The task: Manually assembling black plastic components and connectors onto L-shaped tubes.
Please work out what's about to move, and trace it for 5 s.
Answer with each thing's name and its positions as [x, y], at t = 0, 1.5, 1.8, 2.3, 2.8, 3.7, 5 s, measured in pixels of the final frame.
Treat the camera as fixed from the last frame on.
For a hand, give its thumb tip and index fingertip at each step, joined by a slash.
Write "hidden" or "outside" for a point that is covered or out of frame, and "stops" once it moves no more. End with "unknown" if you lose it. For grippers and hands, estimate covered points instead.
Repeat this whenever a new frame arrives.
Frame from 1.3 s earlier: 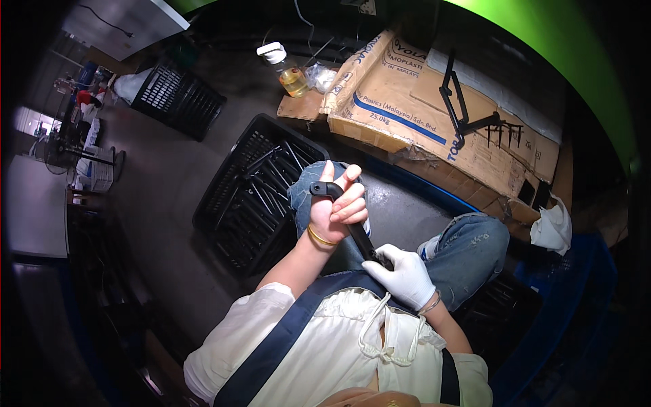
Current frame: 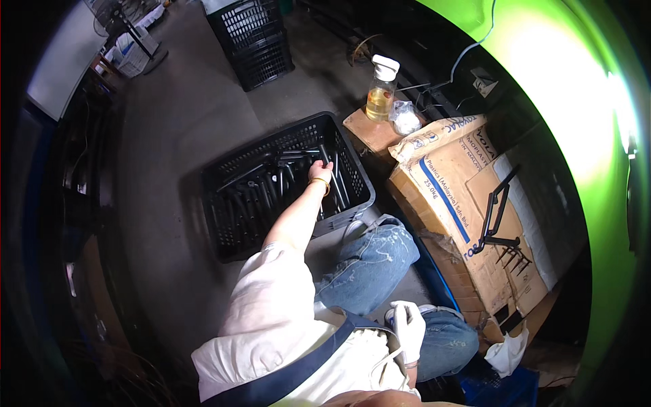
black L-shaped plastic tube: hidden [306, 179] [293, 179] [332, 167] [332, 178] stops
left hand: [331, 163]/[326, 163] [340, 198]/[341, 192] [312, 192]/[290, 180] [337, 176]/[323, 170] [333, 194]/[322, 175] [326, 197]/[321, 191] [298, 209]/[291, 188]
right hand: [397, 305]/[394, 304] [390, 300]/[387, 300] [386, 300]/[382, 300] [388, 302]/[385, 302] [388, 301]/[385, 301] [382, 299]/[378, 300] [380, 300]/[377, 302]

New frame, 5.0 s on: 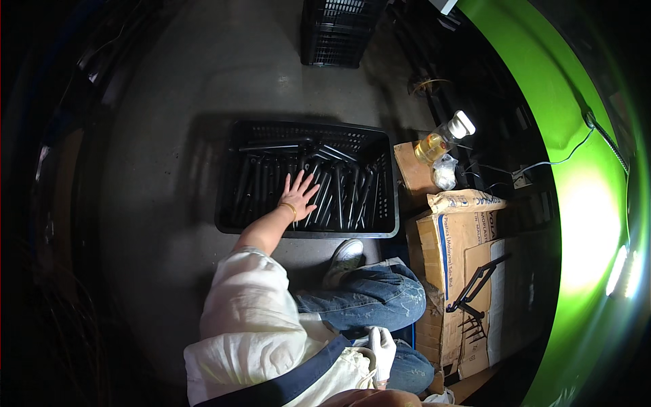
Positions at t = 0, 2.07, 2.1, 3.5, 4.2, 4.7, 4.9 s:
black L-shaped plastic tube: [480, 286] [480, 286] [480, 286] [489, 263] [480, 277] [491, 249] [488, 256]
black L-shaped plastic tube: [469, 309] [474, 314] [474, 314] [437, 313] stops
left hand: [314, 207]/[316, 183] [451, 301]/[465, 293] [453, 302]/[469, 293] [485, 256]/[487, 256] [469, 263]/[480, 265] [480, 252]/[485, 243] [475, 261]/[480, 248]
right hand: [371, 330]/[366, 330] [440, 355]/[439, 350] [441, 356]/[440, 351] [439, 348]/[437, 344] stops

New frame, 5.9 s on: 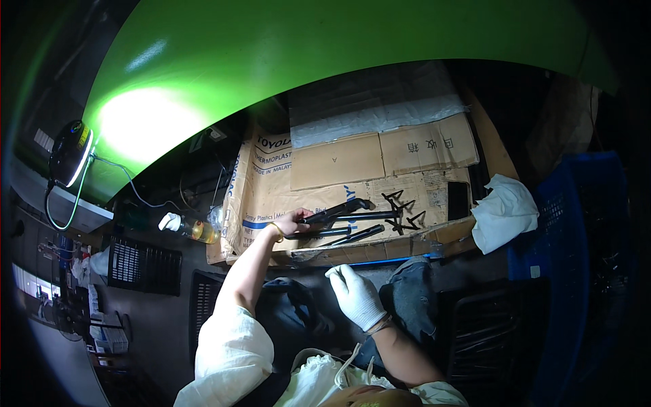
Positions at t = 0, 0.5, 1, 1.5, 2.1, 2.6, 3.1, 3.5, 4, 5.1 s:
black L-shaped plastic tube: [364, 216] [364, 216] [364, 216] [364, 216] [364, 216] [364, 216] [364, 216] [364, 216] [370, 207] [261, 306]
black branched plastic sprue: [403, 212] [403, 211] [342, 188] [307, 296] [300, 313] hidden hidden hidden hidden hidden
small trimming knife: hidden [368, 263] hidden hidden hidden hidden hidden hidden hidden [343, 315]
left hand: [309, 228]/[315, 216] [391, 206]/[398, 198] [322, 204]/[318, 202] [299, 268]/[303, 261] [307, 283]/[305, 259] [296, 280]/[290, 250] [293, 249]/[289, 233] [343, 225]/[339, 215] [336, 214]/[334, 206] [283, 293]/[293, 279]
right hand: [332, 275]/[333, 274] [356, 262]/[350, 263] [362, 235]/[364, 227] [336, 275]/[330, 283] [345, 276]/[345, 280] [565, 232]/[558, 228] [386, 213]/[378, 212] [366, 213]/[356, 213] [356, 215]/[353, 218] [331, 317]/[332, 311]

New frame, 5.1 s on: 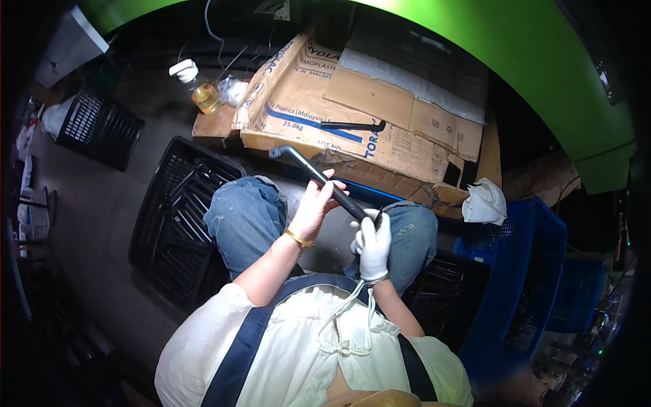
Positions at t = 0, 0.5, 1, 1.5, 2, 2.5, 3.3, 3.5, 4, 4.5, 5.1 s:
black L-shaped plastic tube: [325, 183] [318, 175] [347, 193] [349, 193] [343, 190] [345, 195] [348, 196] [356, 201] [364, 218] [364, 219] [369, 221]
small trimming knife: [378, 219] [357, 224] [339, 239] [333, 239] [332, 238] [350, 230] [354, 234] [349, 242] [338, 245] [337, 245] [334, 249]
left hand: [327, 181]/[331, 172] [326, 202]/[327, 187] [318, 219]/[332, 207] [321, 224]/[333, 210] [321, 226]/[330, 209] [328, 227]/[335, 211] [327, 228]/[339, 213] [323, 226]/[339, 216] [324, 226]/[345, 225] [325, 226]/[345, 226] [328, 228]/[347, 230]
right hand: [367, 218]/[367, 213] [355, 233]/[349, 233] [338, 242]/[340, 241] [336, 246]/[338, 246] [333, 246]/[335, 243] [341, 234]/[346, 232] [356, 240]/[354, 230] [352, 251]/[350, 235] [343, 250]/[345, 251] stops

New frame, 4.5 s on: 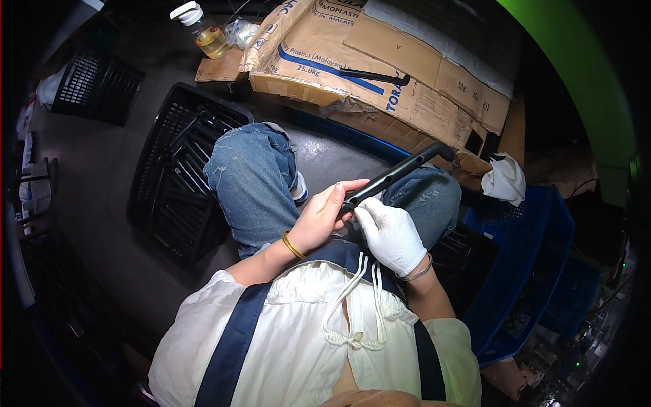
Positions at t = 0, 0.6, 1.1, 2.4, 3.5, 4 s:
black L-shaped plastic tube: [387, 179] [392, 182] [370, 154] [365, 151] [365, 148] [373, 191]
small trimming knife: [354, 206] [350, 210] [352, 205] [337, 201] [337, 198] hidden
left hand: [342, 183]/[364, 184] [345, 186]/[365, 189] [335, 181]/[354, 170] [326, 180]/[344, 165] [325, 181]/[342, 166] [326, 212]/[350, 211]
right hand: [360, 211]/[362, 215] [359, 214]/[362, 217] [359, 211]/[359, 209] [339, 210]/[345, 209] [337, 210]/[343, 213] [440, 155]/[438, 145]

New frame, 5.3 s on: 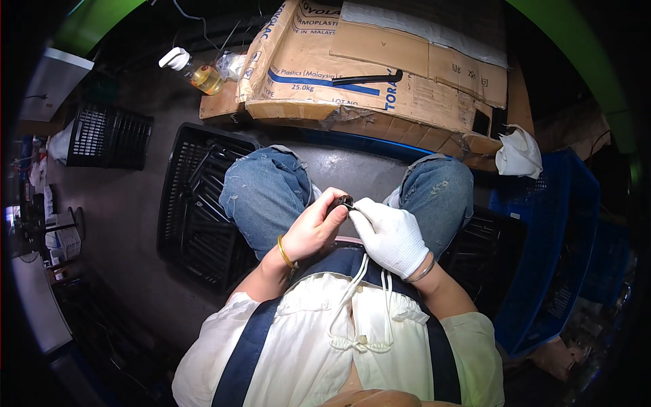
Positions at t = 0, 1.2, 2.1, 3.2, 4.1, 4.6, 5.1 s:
black L-shaped plastic tube: [344, 203] [313, 188] [312, 187] [316, 209] hidden hidden hidden
small trimming knife: [351, 208] [337, 183] [322, 202] [353, 190] hidden hidden hidden
left hand: [347, 208]/[349, 205] [310, 190]/[320, 185] [319, 205]/[314, 194] [254, 152]/[284, 158] [318, 179]/[330, 180] [356, 179]/[363, 185] [342, 97]/[339, 92]
right hand: [356, 217]/[359, 212] [342, 192]/[338, 185] [327, 213]/[327, 207] [331, 187]/[333, 185] [505, 208]/[495, 213] [465, 236]/[462, 246] [473, 192]/[474, 179]

